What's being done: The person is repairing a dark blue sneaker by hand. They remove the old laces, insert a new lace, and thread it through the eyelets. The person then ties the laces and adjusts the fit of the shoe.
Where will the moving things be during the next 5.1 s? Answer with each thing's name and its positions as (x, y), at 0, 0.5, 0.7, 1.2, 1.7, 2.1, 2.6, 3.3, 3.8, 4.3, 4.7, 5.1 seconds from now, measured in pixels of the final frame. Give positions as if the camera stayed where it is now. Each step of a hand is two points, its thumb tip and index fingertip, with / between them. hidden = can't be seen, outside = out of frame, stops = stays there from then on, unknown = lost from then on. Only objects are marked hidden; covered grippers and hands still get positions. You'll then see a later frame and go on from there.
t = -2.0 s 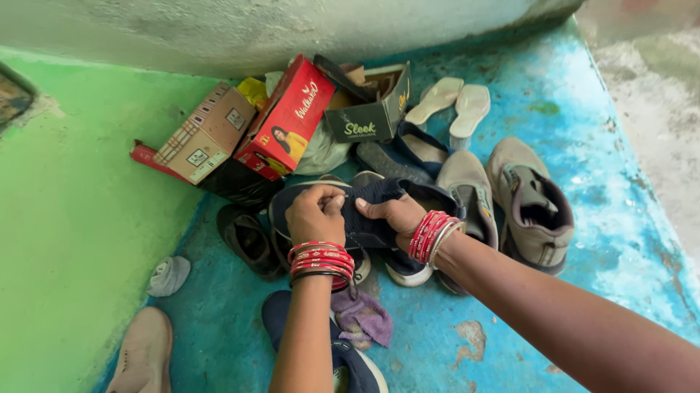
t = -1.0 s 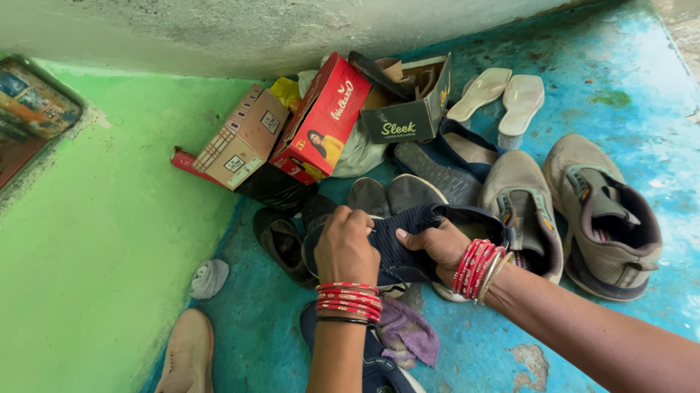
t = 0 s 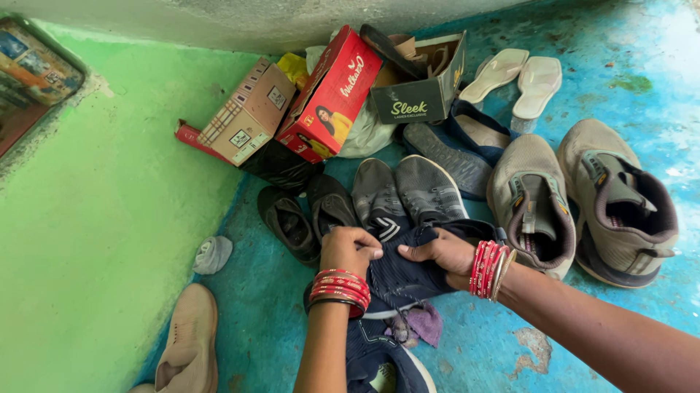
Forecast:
dark blue sneaker: (405, 273) (398, 299) (396, 295) (396, 291) (401, 291) (397, 284) (403, 284) (399, 287) (402, 281) (399, 288) stops
dark blue shoelace: (374, 273) (366, 300) (367, 306) (365, 307) (371, 305) (381, 299) (385, 305) (384, 306) (381, 301) (386, 305) (383, 308) (379, 306)
left hand: (378, 251)/(376, 246) (370, 284)/(368, 275) (367, 287)/(366, 281) (357, 284)/(357, 275) (366, 281)/(354, 288) (363, 297)/(349, 282) (358, 265)/(351, 254) (348, 266)/(341, 254) (347, 275)/(342, 266) (353, 278)/(350, 266) (352, 283)/(353, 266) (355, 288)/(359, 267)
right hand: (398, 250)/(389, 251) (382, 279)/(372, 286) (385, 271)/(379, 279) (435, 256)/(429, 260) (441, 269)/(443, 261) (427, 256)/(433, 255) (451, 221)/(449, 220) (429, 247)/(423, 245) (430, 201)/(422, 216) (422, 269)/(407, 262) (397, 283)/(393, 278) (406, 287)/(407, 282)

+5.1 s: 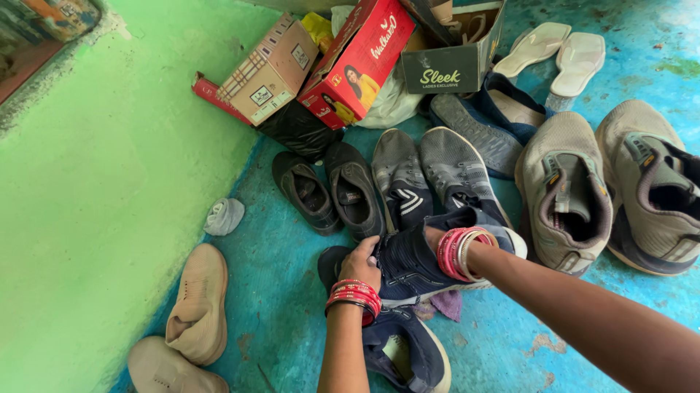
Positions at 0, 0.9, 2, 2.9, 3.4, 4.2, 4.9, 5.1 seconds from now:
dark blue sneaker: (411, 262) (423, 260) (417, 263) (423, 261) (423, 258) (425, 263) stops
dark blue shoelace: (394, 277) (450, 213) (514, 198) (514, 197) (514, 198) (508, 196) (513, 204) (513, 204)
left hand: (371, 258)/(376, 238) (367, 253)/(368, 250) (396, 266)/(387, 259) (399, 263)/(393, 263) (398, 256)/(386, 254) (391, 269)/(395, 264) (404, 269)/(397, 268) (404, 268)/(397, 269)
right hand: (424, 261)/(424, 256) (522, 184)/(512, 179) (467, 249)/(447, 235) (457, 255)/(432, 234) (448, 252)/(425, 239) (411, 252)/(431, 232) (426, 256)/(434, 250) (427, 256)/(439, 251)

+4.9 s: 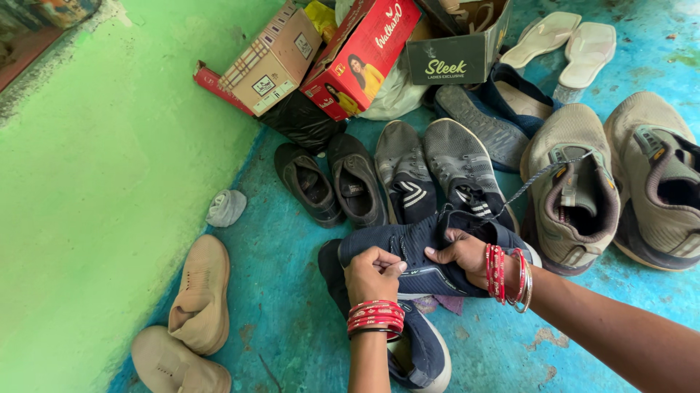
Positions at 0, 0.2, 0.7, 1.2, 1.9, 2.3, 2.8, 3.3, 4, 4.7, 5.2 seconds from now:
dark blue shoelace: (514, 196) (514, 197) (513, 198) (515, 197) (513, 198) (472, 218) (462, 229) (455, 232) (454, 225) (402, 246) (405, 244)
left hand: (404, 262)/(397, 262) (404, 262)/(397, 262) (407, 255)/(400, 253) (409, 262)/(402, 258) (397, 255)/(394, 255) (395, 257)/(394, 256) (401, 263)/(388, 253) (406, 265)/(393, 258) (390, 262)/(392, 243) (388, 267)/(388, 247) (398, 252)/(391, 248)
right hand: (426, 250)/(435, 244) (427, 249)/(439, 244) (427, 249)/(447, 244) (426, 253)/(448, 247) (442, 270)/(423, 260) (439, 272)/(425, 263) (435, 266)/(425, 248) (435, 261)/(426, 252) (445, 237)/(437, 247) (469, 257)/(463, 248) (470, 268)/(455, 247)

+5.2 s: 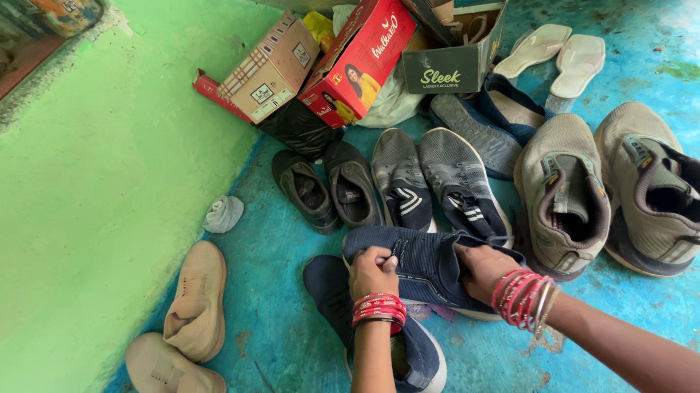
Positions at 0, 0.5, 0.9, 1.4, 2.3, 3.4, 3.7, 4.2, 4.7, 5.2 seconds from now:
dark blue sneaker: (430, 267) (428, 268) (429, 267) (428, 268) (427, 270) (428, 272) (428, 271) (419, 278) stops
dark blue shoelace: (400, 251) (397, 251) (400, 251) (399, 250) (397, 252) (398, 255) (397, 253) (385, 256) (383, 250) (381, 251)
left hand: (394, 259)/(387, 256) (391, 256)/(385, 259) (392, 253)/(390, 257) (390, 251)/(383, 249) (390, 245)/(387, 249) (388, 251)/(389, 254) (387, 252)/(387, 256) (373, 256)/(376, 256) (373, 245)/(375, 246) (369, 246)/(371, 249)
right hand: (464, 276)/(450, 254) (457, 287)/(446, 269) (456, 286)/(447, 273) (446, 279)/(436, 259) (452, 286)/(442, 254) (450, 289)/(442, 254) (449, 286)/(440, 250) (449, 289)/(442, 262) (440, 288)/(436, 268) (429, 280)/(423, 272)

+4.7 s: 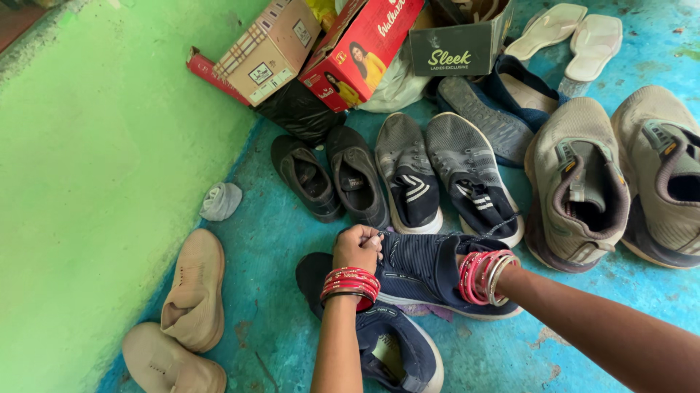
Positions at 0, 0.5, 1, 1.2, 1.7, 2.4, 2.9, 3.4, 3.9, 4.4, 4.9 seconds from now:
dark blue shoelace: (388, 243) (386, 244) (386, 245) (390, 248) (388, 247) (389, 247) (384, 255) (383, 256) (387, 238) (385, 242) (371, 248)
left hand: (377, 238)/(380, 239) (373, 239)/(376, 242) (379, 240)/(376, 244) (381, 248)/(380, 254) (381, 243)/(377, 251) (377, 247)/(380, 260) (374, 259)/(374, 268) (372, 262)/(375, 272) (388, 247)/(375, 241) (377, 239)/(372, 242) (371, 250)/(369, 252)
right hand: (447, 281)/(441, 261) (436, 274)/(429, 265) (429, 264)/(420, 263) (429, 265)/(418, 260) (432, 268)/(419, 265) (437, 268)/(424, 260) (439, 269)/(427, 261) (439, 273)/(429, 264) (443, 273)/(435, 262) (445, 272)/(438, 262) (438, 275)/(432, 267)

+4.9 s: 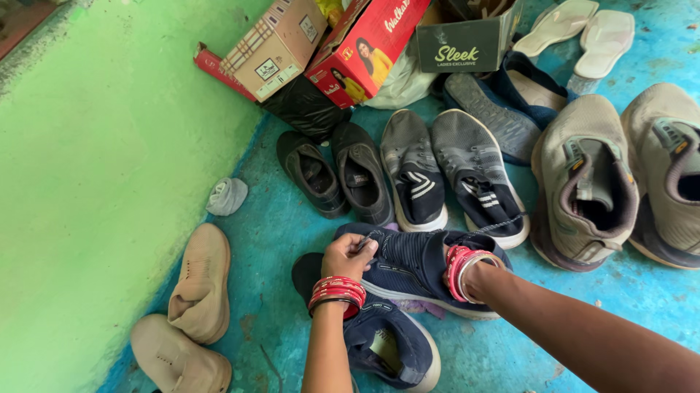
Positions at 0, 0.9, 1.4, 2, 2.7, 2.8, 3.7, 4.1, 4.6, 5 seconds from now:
dark blue shoelace: (374, 241) (375, 238) (374, 242) (373, 242) (376, 243) (375, 242) (378, 241) (387, 239) (406, 232) (423, 225)
left hand: (374, 243)/(372, 245) (374, 247)/(375, 242) (377, 256)/(378, 246) (379, 254)/(375, 245) (383, 254)/(376, 247) (382, 256)/(375, 247) (383, 257)/(375, 248) (383, 257)/(375, 249) (384, 256)/(377, 248) (387, 253)/(382, 235)
right hand: (441, 270)/(434, 261) (423, 274)/(416, 269) (423, 268)/(415, 265) (433, 266)/(424, 265) (430, 264)/(423, 263) (436, 258)/(428, 257) (438, 242)/(434, 245) (445, 246)/(436, 241) (471, 246)/(465, 243) (445, 246)/(461, 252)

